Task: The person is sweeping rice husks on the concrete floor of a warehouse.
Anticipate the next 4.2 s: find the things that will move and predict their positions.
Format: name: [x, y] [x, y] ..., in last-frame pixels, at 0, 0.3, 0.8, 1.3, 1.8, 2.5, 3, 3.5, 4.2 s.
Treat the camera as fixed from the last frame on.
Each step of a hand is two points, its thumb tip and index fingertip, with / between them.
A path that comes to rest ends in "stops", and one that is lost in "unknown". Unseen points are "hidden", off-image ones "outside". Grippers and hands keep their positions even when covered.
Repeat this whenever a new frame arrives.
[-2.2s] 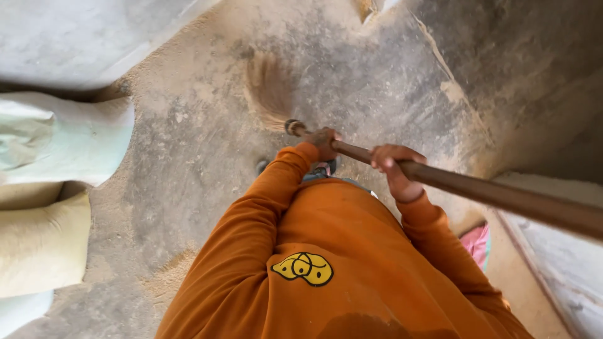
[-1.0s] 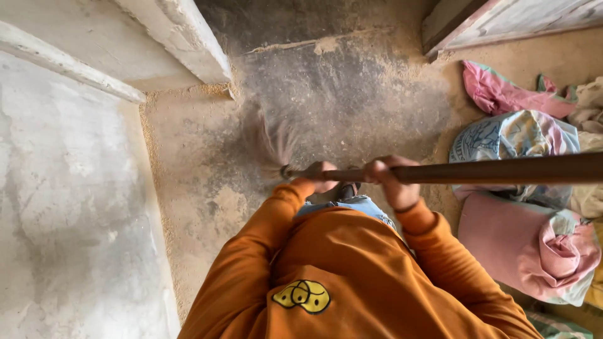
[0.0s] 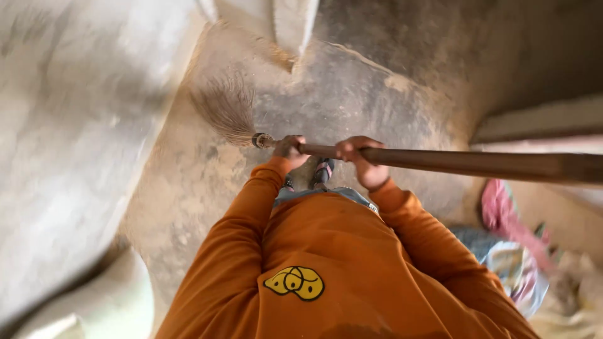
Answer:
long wooden-handled straw broom: [322, 151] [363, 120] [300, 90] [288, 49] [271, 84] [236, 77] [304, 39] [261, 93] [248, 114]
left hand: [310, 151]/[303, 150] [350, 118]/[340, 122] [293, 102]/[291, 102] [294, 62]/[293, 59] [287, 97]/[274, 98] [244, 87]/[246, 91] [302, 53]/[293, 53] [262, 103]/[258, 109] [259, 120]/[258, 126]
right hand: [349, 150]/[351, 151] [451, 120]/[443, 126] [327, 67]/[326, 67] [322, 19]/[323, 19] [334, 34]/[331, 39] [231, 39]/[236, 40] outside [270, 45]/[281, 48] [240, 83]/[246, 86]

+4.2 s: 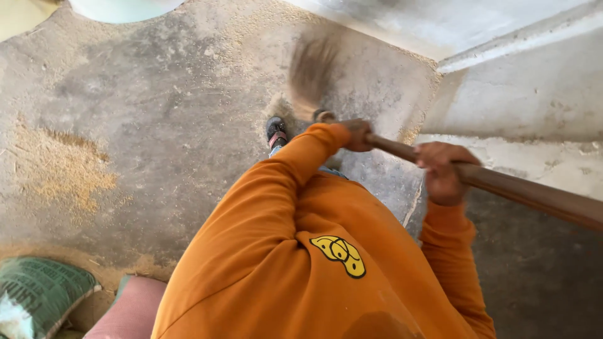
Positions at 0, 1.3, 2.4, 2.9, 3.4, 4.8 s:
long wooden-handled straw broom: [388, 146] [380, 103] [260, 59] [324, 35] outside [241, 83]
left hand: [372, 146]/[364, 144] [370, 109]/[366, 107] [273, 71]/[264, 74] [326, 39]/[322, 33] [337, 4]/[330, 6] [261, 95]/[257, 97]
right hand: [441, 158]/[439, 164] [414, 113]/[413, 115] [311, 40]/[314, 56] [321, 24]/[325, 26] outside [223, 66]/[229, 64]

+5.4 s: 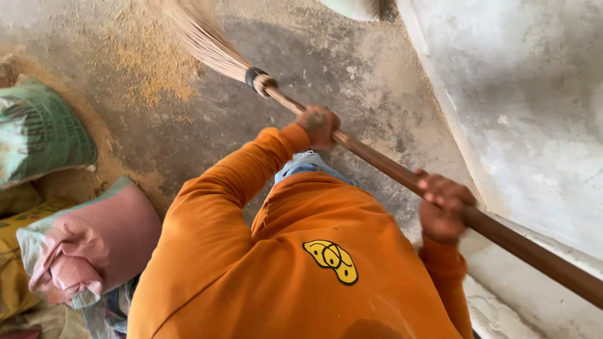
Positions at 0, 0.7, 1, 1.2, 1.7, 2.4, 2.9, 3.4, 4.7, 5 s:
long wooden-handled straw broom: [356, 147] [347, 217] [285, 165] [283, 150] [302, 134] [216, 54] [265, 28] outside [168, 98] [130, 51]
left hand: [332, 141]/[331, 135] [341, 195]/[338, 190] [277, 147]/[277, 142] [274, 141]/[276, 135] [309, 131]/[314, 128] [224, 64]/[221, 61] [278, 41]/[285, 38] [187, 8]/[185, 4] [198, 109]/[204, 116] [172, 65]/[174, 68]
right hand: [450, 202]/[441, 205] [364, 271]/[360, 271] [308, 208]/[303, 211] [338, 229]/[327, 227] [293, 166]/[290, 167] [245, 51]/[246, 64] [245, 14]/[246, 27] outside outside outside

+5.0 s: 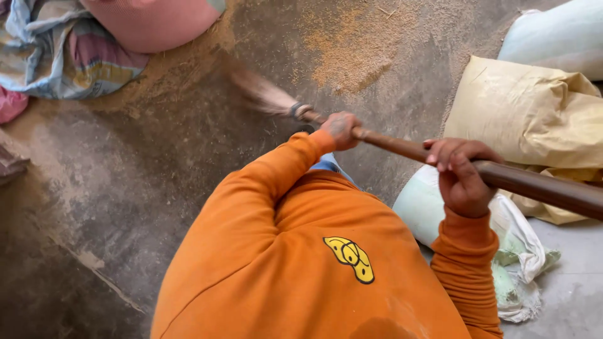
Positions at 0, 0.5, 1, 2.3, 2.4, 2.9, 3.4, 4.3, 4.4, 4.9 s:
long wooden-handled straw broom: [379, 140] [444, 121] [420, 155] [442, 153] [461, 151] [520, 137] [415, 137] outside outside outside
left hand: [360, 136]/[357, 135] [417, 112]/[412, 107] [389, 155]/[385, 154] [406, 152]/[402, 151] [425, 148]/[422, 146] [484, 112]/[471, 113] [373, 131]/[367, 133] [481, 13]/[482, 4] [469, 26]/[470, 14] [427, 22]/[425, 22]
right hand: [458, 155]/[453, 166] [579, 194]/[564, 199] [546, 150]/[535, 163] [508, 148]/[505, 157] [526, 151]/[524, 161] outside/[592, 176] [499, 143]/[498, 149] outside outside outside

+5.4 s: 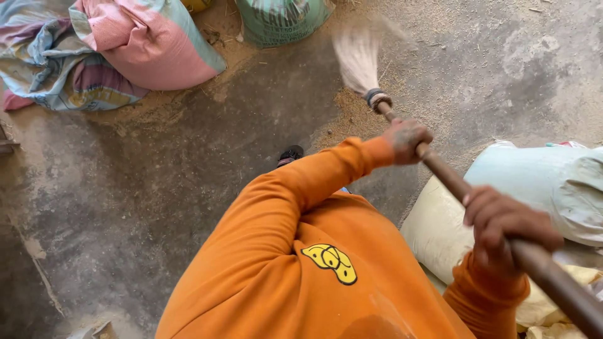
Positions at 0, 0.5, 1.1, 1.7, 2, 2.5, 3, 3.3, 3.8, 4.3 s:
long wooden-handled straw broom: [437, 165] [387, 174] [463, 207] [312, 147] [318, 116] [347, 177] [233, 317] [161, 305] [225, 144] [235, 120]
left hand: [422, 152]/[424, 145] [362, 171]/[361, 168] [436, 192]/[435, 186] [299, 152]/[298, 151] [308, 129]/[307, 128] [346, 179]/[349, 178] [229, 302]/[238, 288] [169, 289]/[177, 281] [236, 136]/[239, 135] [262, 107]/[267, 111]
right hand: [493, 227]/[490, 228] [467, 193]/[458, 208] [564, 320]/[548, 312] [364, 148]/[366, 158] [354, 102]/[353, 114] [342, 260]/[342, 266] outside outside [180, 170]/[175, 168] [156, 154]/[164, 153]

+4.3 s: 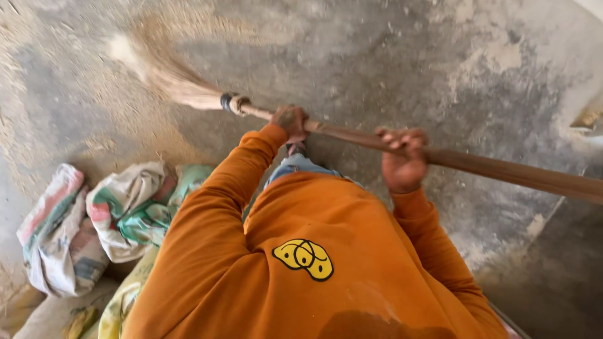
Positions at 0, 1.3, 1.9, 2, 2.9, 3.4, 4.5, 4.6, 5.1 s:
long wooden-handled straw broom: [334, 132] [219, 127] [299, 123] [288, 113] [211, 100] [271, 29] outside outside outside
left hand: [304, 132]/[303, 126] [210, 129]/[204, 131] [307, 114]/[308, 107] [298, 110]/[298, 105] [225, 94]/[221, 95] [282, 40]/[281, 36] outside outside [141, 8]/[143, 11]
right hand: [417, 144]/[410, 141] [263, 116]/[263, 124] [289, 143]/[291, 148] [272, 120]/[273, 124] [236, 109]/[236, 114] outside/[257, 2] outside outside outside

